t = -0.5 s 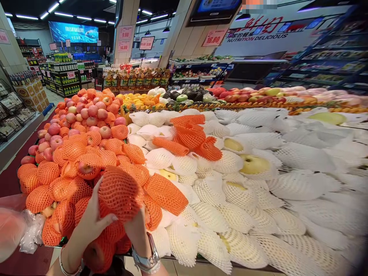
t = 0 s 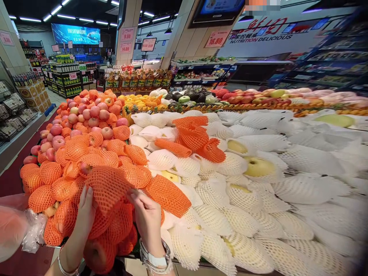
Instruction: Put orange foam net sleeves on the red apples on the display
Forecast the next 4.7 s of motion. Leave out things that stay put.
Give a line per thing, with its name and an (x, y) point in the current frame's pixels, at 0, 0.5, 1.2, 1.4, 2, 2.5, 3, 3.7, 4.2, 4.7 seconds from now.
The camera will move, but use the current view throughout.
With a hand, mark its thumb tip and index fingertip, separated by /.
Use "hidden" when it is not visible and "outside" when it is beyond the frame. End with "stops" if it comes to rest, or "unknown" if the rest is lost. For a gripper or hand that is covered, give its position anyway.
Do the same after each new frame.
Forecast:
red apple in orange foam net: (109, 188) (107, 189) (98, 217) (98, 217) (94, 217) (100, 219) (94, 219) stops
orange foam net sleeve: (168, 195) (168, 195) (168, 195) (168, 195) (168, 195) (154, 207) (96, 193) (102, 159) (102, 161) (102, 163)
right hand: (127, 195)/(123, 203) (99, 205)/(115, 175) (97, 145)/(105, 131) (95, 145)/(104, 135) (175, 189)/(178, 175) (167, 205)/(162, 197) (117, 143)/(109, 144) (103, 147)/(100, 145) (107, 147)/(105, 142) (108, 148)/(106, 146)

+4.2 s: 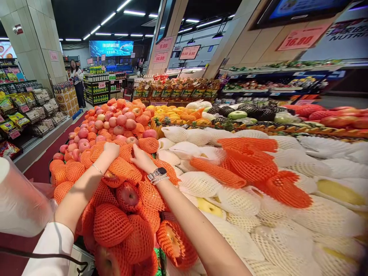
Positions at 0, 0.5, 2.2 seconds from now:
orange foam net sleeve: (124, 170) (124, 172) (127, 201)
right hand: (131, 156)/(129, 151) (132, 158)/(130, 155) (146, 207)/(138, 213)

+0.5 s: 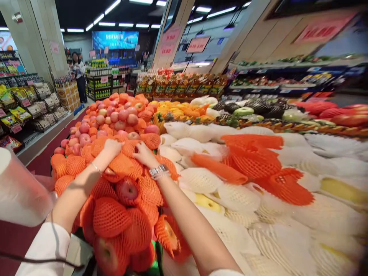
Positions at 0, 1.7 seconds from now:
orange foam net sleeve: (124, 166) (128, 193)
right hand: (133, 153)/(131, 150) (146, 198)/(137, 204)

